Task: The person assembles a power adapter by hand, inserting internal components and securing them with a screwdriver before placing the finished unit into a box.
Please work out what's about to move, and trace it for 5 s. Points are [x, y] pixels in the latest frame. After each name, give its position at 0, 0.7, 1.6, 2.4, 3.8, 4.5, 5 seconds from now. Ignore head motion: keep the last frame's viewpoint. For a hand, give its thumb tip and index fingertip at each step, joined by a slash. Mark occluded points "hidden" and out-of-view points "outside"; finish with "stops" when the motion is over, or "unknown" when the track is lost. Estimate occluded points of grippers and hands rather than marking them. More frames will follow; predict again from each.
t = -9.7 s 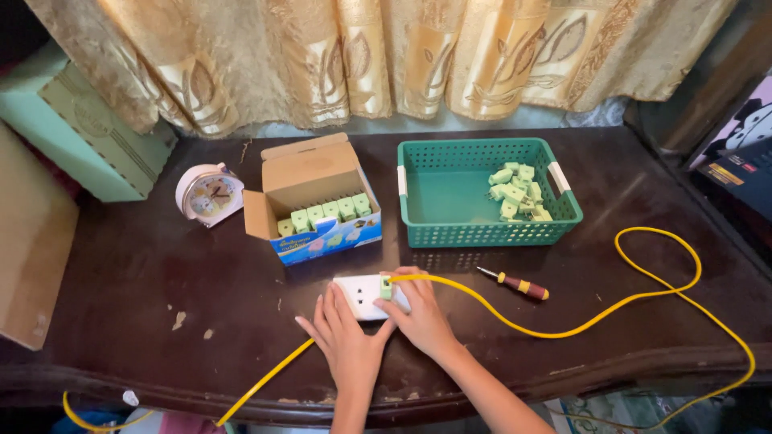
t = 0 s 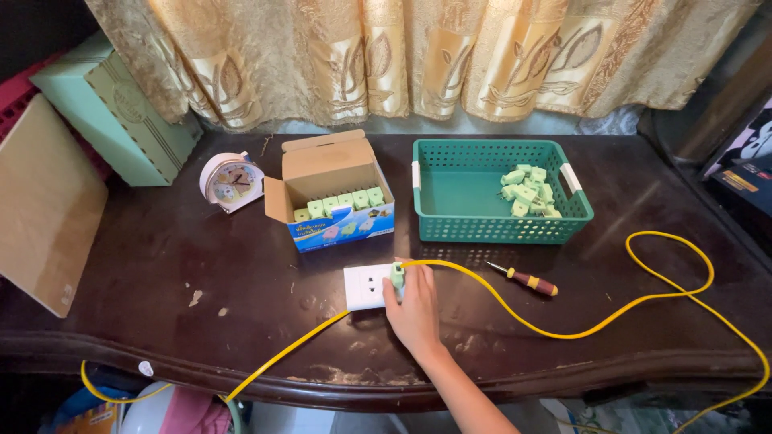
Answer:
yellow plug cable: [603, 324] [603, 324] [603, 324] [603, 324] [603, 324] [615, 312] [612, 320]
left hand: outside/[465, 413] [409, 367]/[407, 335] [392, 292]/[358, 267] stops
right hand: [388, 282]/[397, 265] [395, 276]/[398, 271] [393, 282]/[397, 273] [392, 282]/[399, 280] [394, 280]/[399, 272] stops

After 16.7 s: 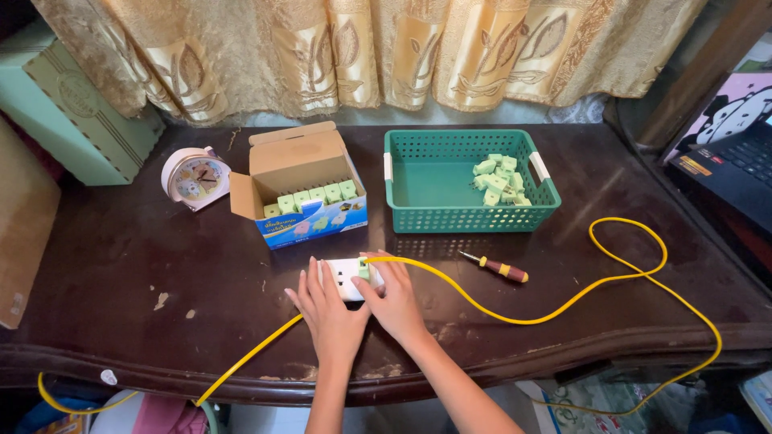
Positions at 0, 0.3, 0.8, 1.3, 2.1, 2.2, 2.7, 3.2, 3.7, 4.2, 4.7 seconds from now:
light green plug: [364, 269] [364, 268] [367, 269] [368, 267] [389, 259] [402, 264] [450, 282] [445, 287] [445, 289] [443, 292] [444, 295]
yellow plug cable: [577, 298] [577, 298] [577, 298] [577, 298] [594, 304] [605, 311] [625, 268] [644, 318] [646, 325] stops
maroon and yellow screwdriver: [498, 268] [498, 268] [498, 268] [498, 268] [498, 268] [498, 268] [498, 268] [517, 245] [462, 261] [456, 270] [453, 270]
left hand: [364, 290]/[325, 262] [365, 290]/[325, 263] [371, 292]/[328, 264] [377, 294]/[330, 264] [398, 280]/[378, 251] [404, 278]/[400, 254] [449, 294]/[443, 277] [452, 296]/[443, 276] [448, 299]/[442, 278] [446, 302]/[444, 282] [442, 304]/[443, 285]
right hand: [357, 280]/[359, 260] [357, 280]/[359, 260] [357, 282]/[363, 256] [361, 279]/[369, 256] [385, 268]/[380, 252] [407, 265]/[393, 261] [509, 228]/[510, 241] [509, 246]/[509, 244] [462, 255]/[459, 243] [449, 258]/[463, 256] [458, 259]/[438, 251]

